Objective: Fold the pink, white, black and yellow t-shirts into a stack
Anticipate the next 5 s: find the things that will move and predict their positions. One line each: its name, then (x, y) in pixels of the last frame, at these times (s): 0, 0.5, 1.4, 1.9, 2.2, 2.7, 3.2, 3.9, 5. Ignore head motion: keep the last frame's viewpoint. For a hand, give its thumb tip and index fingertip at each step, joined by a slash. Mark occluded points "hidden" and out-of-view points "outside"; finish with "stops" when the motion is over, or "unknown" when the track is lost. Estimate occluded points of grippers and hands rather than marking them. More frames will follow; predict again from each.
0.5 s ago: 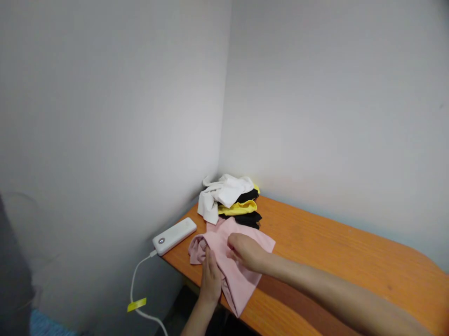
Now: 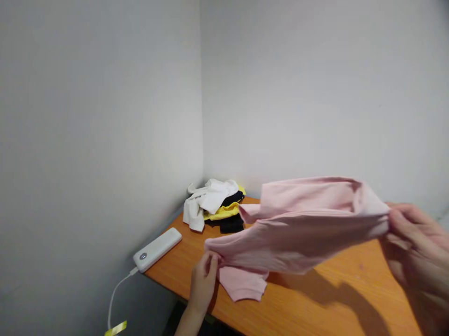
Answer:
pink t-shirt: (295, 231) (367, 313) (396, 325) outside outside hidden hidden hidden outside
left hand: (218, 255)/(221, 261) (239, 222)/(237, 205) (279, 271)/(289, 268) (374, 282)/(371, 286) unknown
right hand: (378, 216)/(372, 218) outside (315, 325)/(312, 311) outside outside outside unknown

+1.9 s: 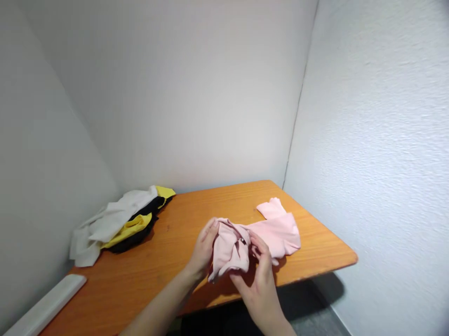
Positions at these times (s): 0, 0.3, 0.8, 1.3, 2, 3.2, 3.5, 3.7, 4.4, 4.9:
pink t-shirt: (253, 241) (247, 256) (255, 308) outside (302, 263) (253, 273) (245, 275) (227, 232) (230, 240) (229, 240)
right hand: (233, 270)/(253, 238) (261, 284)/(267, 248) (287, 316)/(254, 322) (363, 326)/(348, 304) unknown

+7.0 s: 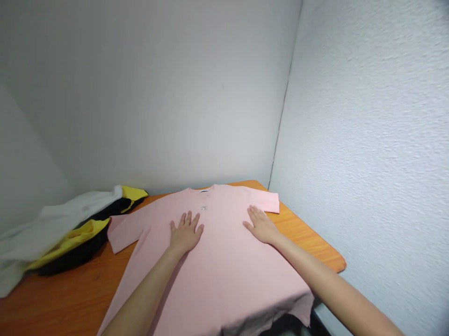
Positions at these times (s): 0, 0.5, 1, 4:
pink t-shirt: (214, 252) (214, 254) (213, 255) (193, 258)

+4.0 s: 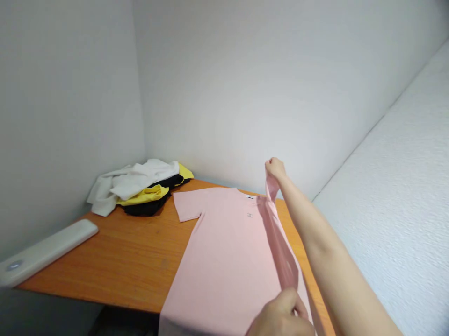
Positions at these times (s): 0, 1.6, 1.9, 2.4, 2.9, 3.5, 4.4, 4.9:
pink t-shirt: (235, 257) (208, 257) (211, 254) (213, 251) (230, 240) (223, 225) (231, 215) (224, 226)
right hand: (268, 163)/(267, 165) (187, 176)/(190, 177) (212, 186)/(210, 185) (242, 197)/(245, 198) (255, 194)/(258, 193) (231, 193)/(232, 193) (250, 181)/(247, 179) (235, 190)/(234, 190)

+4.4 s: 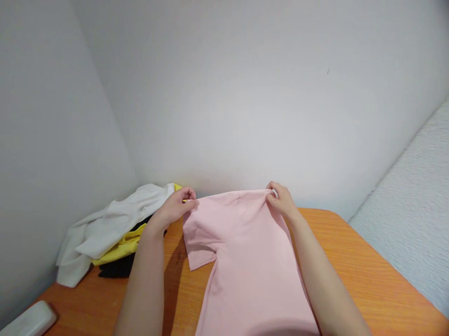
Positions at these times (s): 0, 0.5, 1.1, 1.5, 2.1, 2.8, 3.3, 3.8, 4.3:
pink t-shirt: (249, 261) (243, 267) (247, 272) (248, 273) (251, 277) (251, 279) (251, 297) (261, 334) outside
left hand: (197, 203)/(195, 201) (190, 220)/(190, 222) (193, 223)/(191, 221) (195, 216)/(193, 217) (227, 221)/(229, 219) (229, 219)/(229, 210) (228, 220)/(228, 210) (228, 234)/(225, 223) outside
right hand: (268, 196)/(263, 193) (250, 208)/(249, 208) (240, 209)/(238, 204) (211, 261)/(217, 262) (255, 226)/(265, 214) (251, 214)/(258, 203) (287, 331)/(287, 284) (289, 332)/(287, 282) outside

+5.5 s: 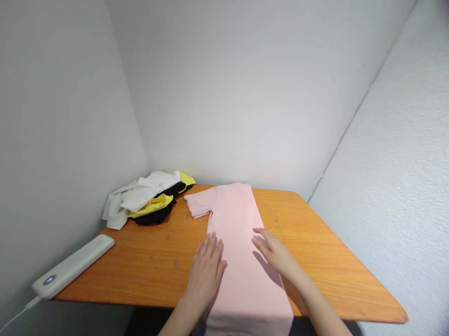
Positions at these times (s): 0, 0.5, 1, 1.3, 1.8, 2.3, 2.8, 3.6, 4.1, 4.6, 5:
pink t-shirt: (239, 245) (231, 234) (231, 225) (229, 224) (229, 226) (228, 225) (228, 225) (229, 225) (235, 223) (235, 225) (233, 227)
left hand: (222, 262)/(222, 243) (222, 271)/(220, 248) unknown
right hand: (254, 240)/(253, 232) (214, 211)/(218, 194) (214, 212)/(217, 193) unknown

